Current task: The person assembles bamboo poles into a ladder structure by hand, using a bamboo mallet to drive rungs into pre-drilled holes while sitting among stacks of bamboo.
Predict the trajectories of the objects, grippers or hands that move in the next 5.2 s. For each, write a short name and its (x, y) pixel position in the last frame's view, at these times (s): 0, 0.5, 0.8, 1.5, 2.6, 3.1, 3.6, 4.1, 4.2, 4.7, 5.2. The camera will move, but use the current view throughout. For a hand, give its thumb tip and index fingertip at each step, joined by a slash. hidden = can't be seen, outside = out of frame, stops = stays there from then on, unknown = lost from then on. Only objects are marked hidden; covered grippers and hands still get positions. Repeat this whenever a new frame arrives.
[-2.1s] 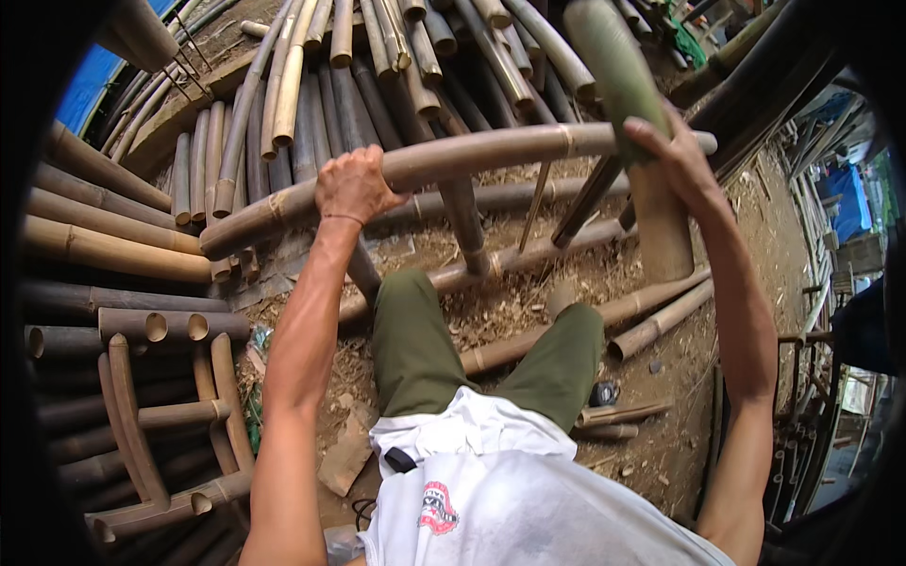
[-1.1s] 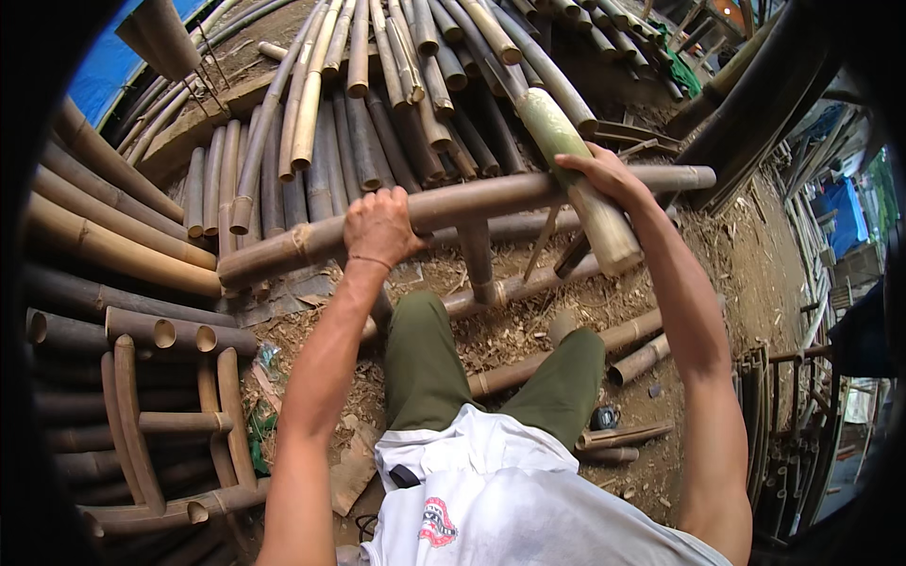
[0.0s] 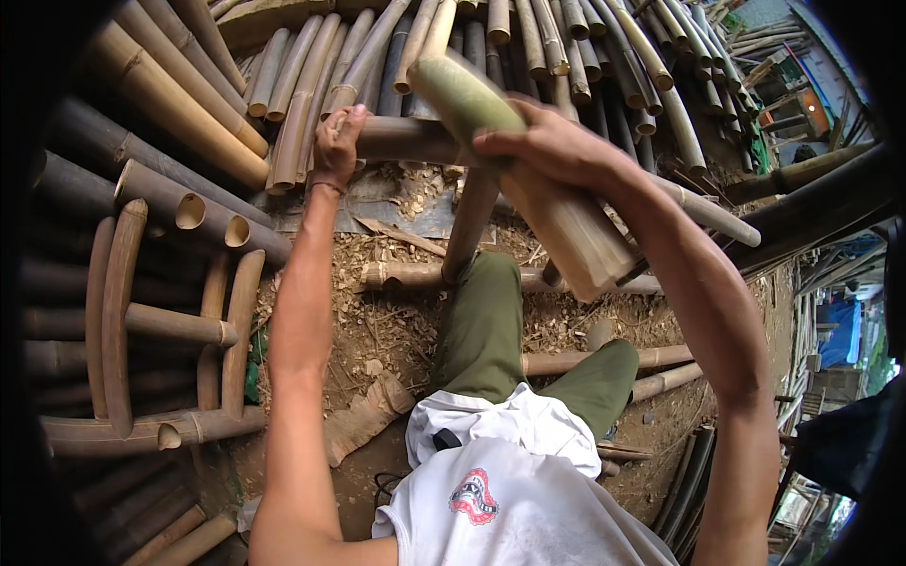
bamboo ladder frame: (545, 212) (515, 201) (552, 227) (606, 240) (520, 289) (295, 294) (206, 261) (426, 202) (486, 233) (286, 299) (239, 264)
green bamboo mallet: (521, 170) (552, 176) (667, 359) (592, 452) hidden hidden hidden hidden hidden hidden hidden
left hand: (354, 112)/(363, 119) (356, 129)/(357, 119) (349, 142)/(359, 137) (485, 187)/(452, 139) (110, 114)/(125, 85) unknown
right hand: (479, 127)/(496, 100) (551, 189)/(554, 140) (640, 390)/(671, 367) (604, 434)/(629, 434) (698, 354)/(712, 304) (734, 409)/(783, 307) (835, 414)/(857, 292) (851, 306)/(836, 250) (852, 316)/(838, 260) (799, 416)/(839, 304) (842, 429)/(880, 287)

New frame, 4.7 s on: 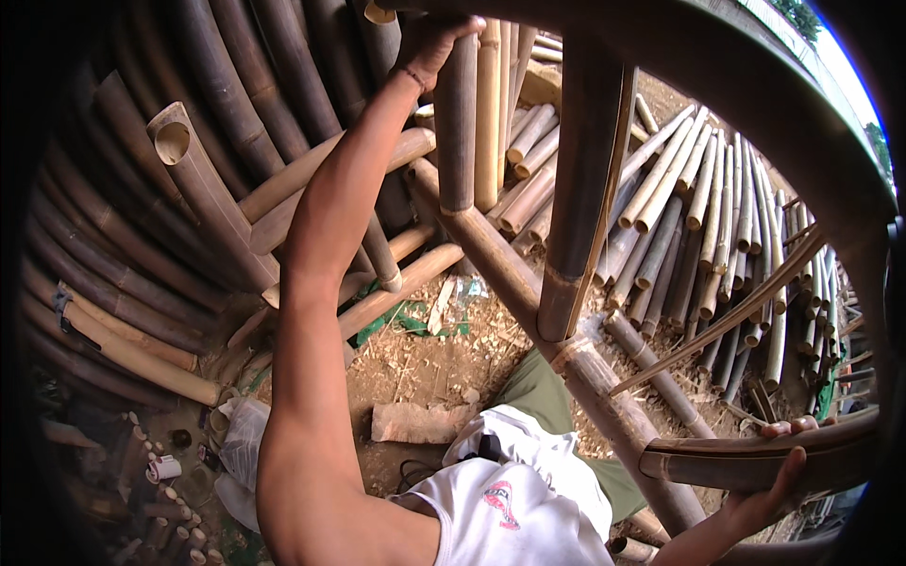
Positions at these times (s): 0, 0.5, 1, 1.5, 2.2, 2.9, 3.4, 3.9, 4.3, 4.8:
bamboo ladder frame: (679, 283) (684, 262) (685, 233) (692, 242) (736, 358) (637, 463) outside outside outside outside
left hand: (486, 27)/(486, 25) (480, 14)/(477, 15) (466, 16)/(463, 17) (484, 25)/(477, 15) (696, 323)/(689, 310) outside unknown
right hand: (798, 448)/(827, 417) (821, 429)/(848, 396) (847, 392)/(860, 362) (846, 385)/(844, 365) (826, 419)/(832, 408) (778, 311)/(745, 207) outside/(148, 481) outside/(168, 509) outside/(153, 485) (140, 553)/(97, 412)

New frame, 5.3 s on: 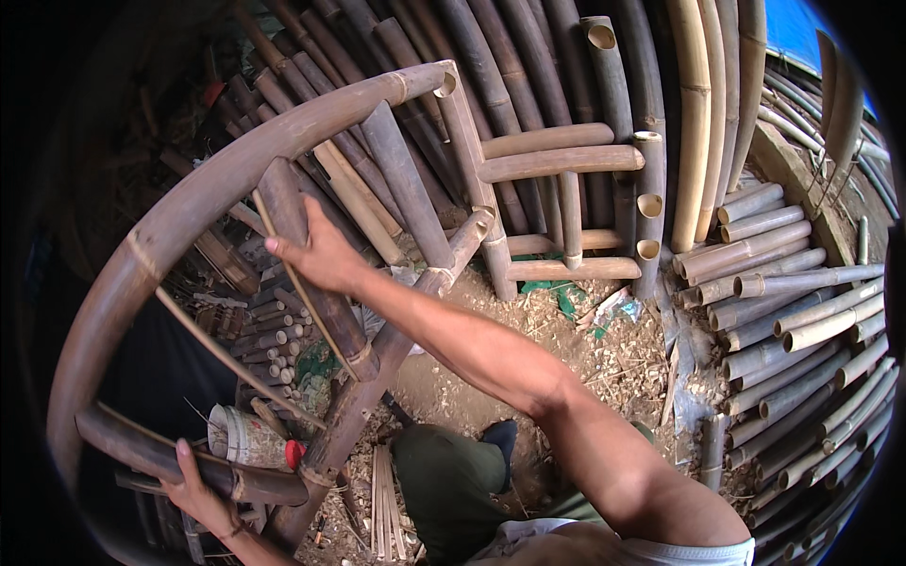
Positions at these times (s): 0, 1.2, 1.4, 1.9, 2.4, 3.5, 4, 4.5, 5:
bamboo ladder frame: (255, 325) (752, 536) (723, 548) outside outside (682, 557) (693, 559) outside outside
short wooden log: hidden hidden hidden hidden hidden (418, 538) (412, 466) (393, 534) outside
left hand: (177, 442)/(173, 442) (750, 398)/(763, 385) (731, 451)/(743, 434) (696, 533)/(723, 560) (704, 547)/(731, 552) (721, 551)/(748, 558) outside outside outside

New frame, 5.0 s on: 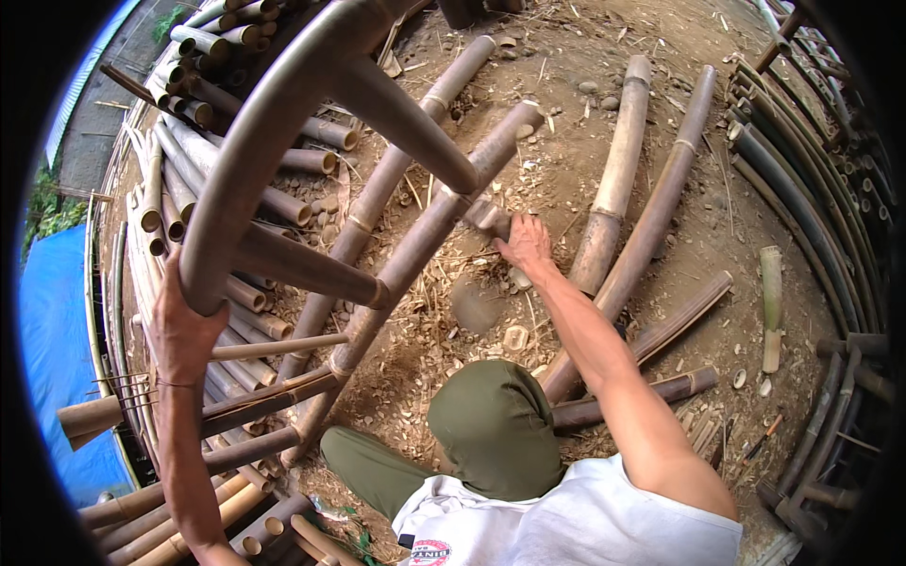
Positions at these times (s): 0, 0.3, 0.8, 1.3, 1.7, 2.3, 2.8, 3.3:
bamboo ladder frame: (290, 297) (328, 303) (330, 303) (331, 274) (303, 299) (308, 300) stops
green bamboo mallet: (772, 307) (772, 307) (772, 307) (769, 297) (760, 299) (470, 9) outside outside
left hand: (222, 306)/(185, 246) (254, 309)/(222, 248) (280, 216)/(256, 183) (301, 203)/(283, 181) (294, 230)/(274, 208) (299, 238)/(263, 221) (302, 246)/(268, 219) (300, 247)/(268, 224)
right hand: (504, 249)/(519, 222) (544, 287)/(559, 256) (762, 354)/(784, 352) (762, 333)/(788, 331) (753, 305)/(756, 311) outside/(482, 9) outside outside

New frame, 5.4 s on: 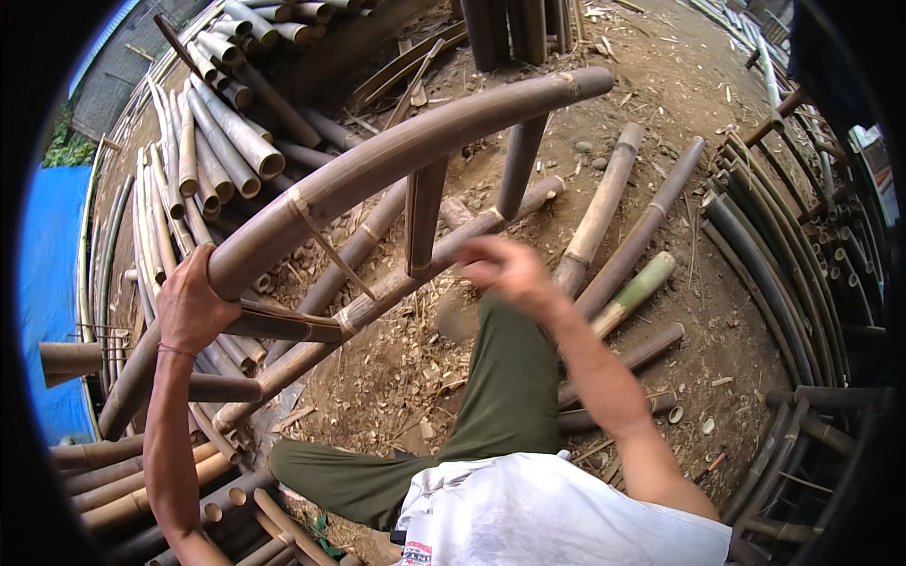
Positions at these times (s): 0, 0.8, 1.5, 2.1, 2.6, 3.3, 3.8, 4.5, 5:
bamboo ladder frame: (361, 248) (301, 278) (554, 135) (546, 118) (529, 111) (478, 90) (475, 90) (478, 84) (483, 86)
green bamboo mallet: (631, 294) (631, 294) (631, 294) (634, 293) (650, 248) (279, 68) (272, 62) (251, 58) (301, 86)
left hand: (228, 304)/(213, 258) (151, 414)/(98, 340) (389, 234)/(373, 196) (369, 231)/(356, 199) (367, 224)/(372, 195) (368, 221)/(369, 203) (371, 211)/(376, 194) (373, 206)/(381, 190) (402, 232)/(409, 202)
right hand: (471, 269)/(470, 240) (482, 97)/(461, 90) (618, 46)/(607, 49) (610, 303)/(642, 311) (645, 281)/(649, 276) (425, 176)/(441, 102) (435, 168)/(443, 85) (431, 156)/(436, 73) (462, 186)/(510, 115)

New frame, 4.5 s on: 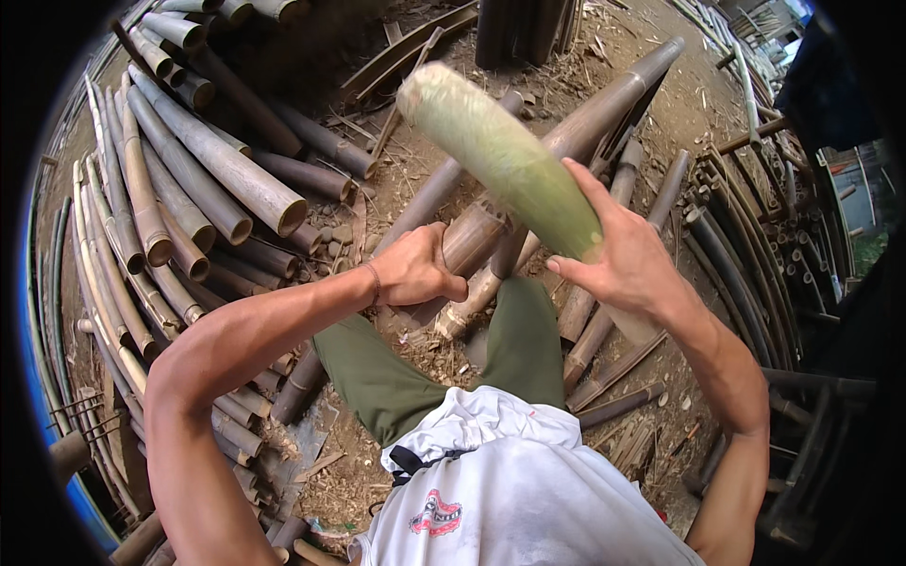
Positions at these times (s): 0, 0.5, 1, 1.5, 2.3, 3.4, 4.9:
bamboo ladder frame: (580, 149) (599, 164) (593, 199) (590, 190) (593, 165) (570, 184) (296, 328)
green bamboo mallet: (535, 191) (546, 229) (676, 270) (675, 245) (585, 181) (672, 273) hidden
left hand: (460, 286)/(445, 252) (509, 323)/(487, 271) (593, 416)/(581, 351) (583, 406)/(573, 336) (496, 306)/(484, 254) (480, 279)/(472, 211) outside
right hand: (566, 258)/(577, 154) (597, 295)/(632, 213) (670, 318)/(705, 290) (666, 302)/(700, 275) (612, 239)/(636, 163) (618, 318)/(667, 257) (624, 223)/(587, 164)

